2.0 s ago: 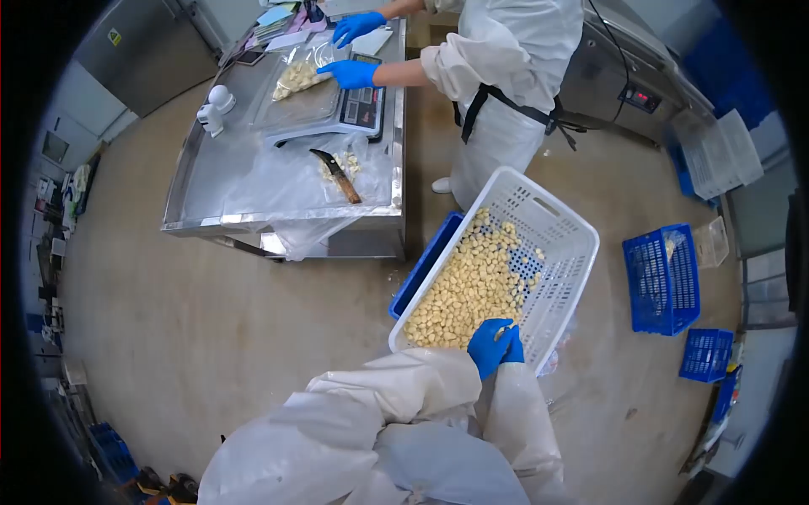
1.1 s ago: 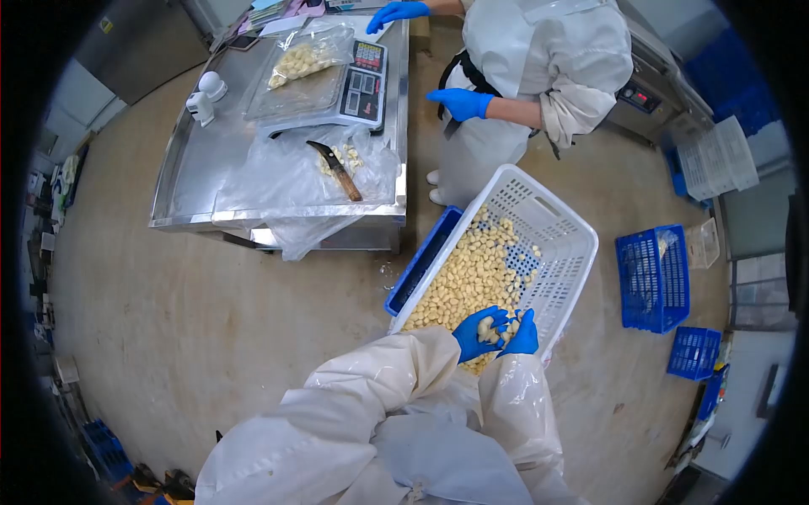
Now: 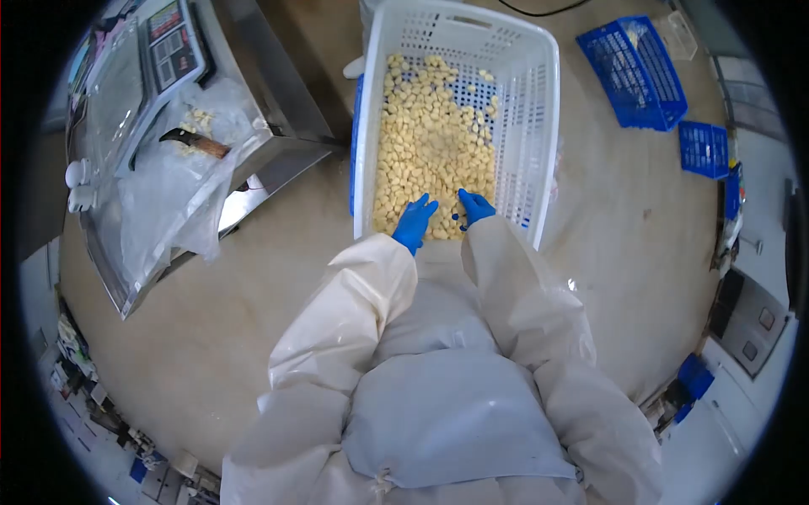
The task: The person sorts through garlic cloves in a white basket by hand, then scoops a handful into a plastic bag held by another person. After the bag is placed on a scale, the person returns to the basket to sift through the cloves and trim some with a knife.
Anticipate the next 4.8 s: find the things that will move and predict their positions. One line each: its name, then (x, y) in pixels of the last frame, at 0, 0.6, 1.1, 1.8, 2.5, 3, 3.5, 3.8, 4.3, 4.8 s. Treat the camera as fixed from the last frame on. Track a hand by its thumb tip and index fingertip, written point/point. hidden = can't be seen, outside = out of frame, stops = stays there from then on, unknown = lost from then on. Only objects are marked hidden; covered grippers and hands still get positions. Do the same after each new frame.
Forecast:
white perforated plastic basket: (453, 133) (453, 150) (449, 130) (438, 115) (441, 126) (444, 137) (441, 136) (440, 128) (431, 115) (432, 120)
left hand: (434, 205)/(428, 198) (376, 140)/(362, 127) (372, 140)/(362, 137) (372, 141)/(364, 140) (373, 140)/(365, 138) (372, 142)/(362, 140) (372, 142)/(362, 137) (372, 141)/(364, 140) stops
right hand: (457, 190)/(456, 196) (455, 206)/(468, 193) (451, 145)/(463, 128) (405, 139)/(401, 124) (413, 186)/(407, 167) (465, 174)/(483, 158) (441, 137)/(452, 117) (424, 146)/(424, 129) (395, 99)/(395, 81) (401, 153)/(399, 134)

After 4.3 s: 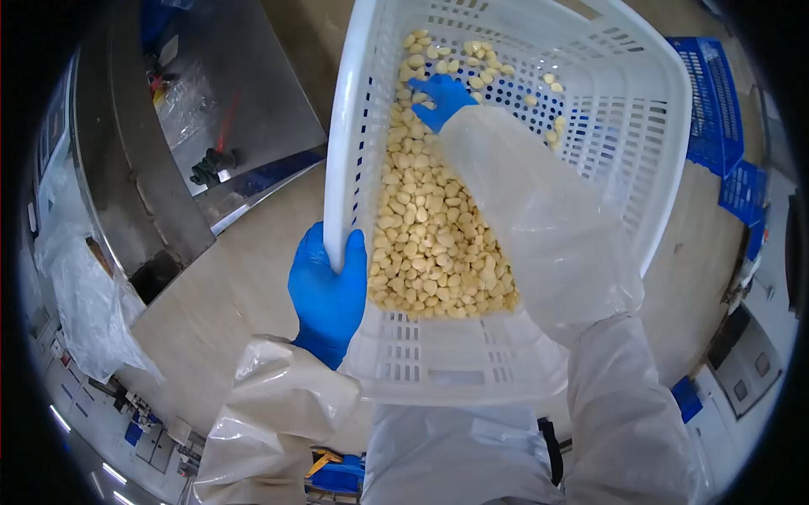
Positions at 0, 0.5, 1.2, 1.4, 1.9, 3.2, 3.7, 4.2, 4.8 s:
white perforated plastic basket: (478, 189) (478, 198) (485, 226) (481, 238) (491, 231) (485, 175) (473, 165) (477, 169) (493, 197)
right hand: (412, 109)/(415, 77) (415, 200)/(414, 168) (476, 226)/(494, 199) (455, 269)/(462, 235) (480, 274)/(498, 248) (496, 76)/(515, 58) (433, 56)/(450, 41) (402, 93)/(406, 64) (446, 145)/(450, 119)

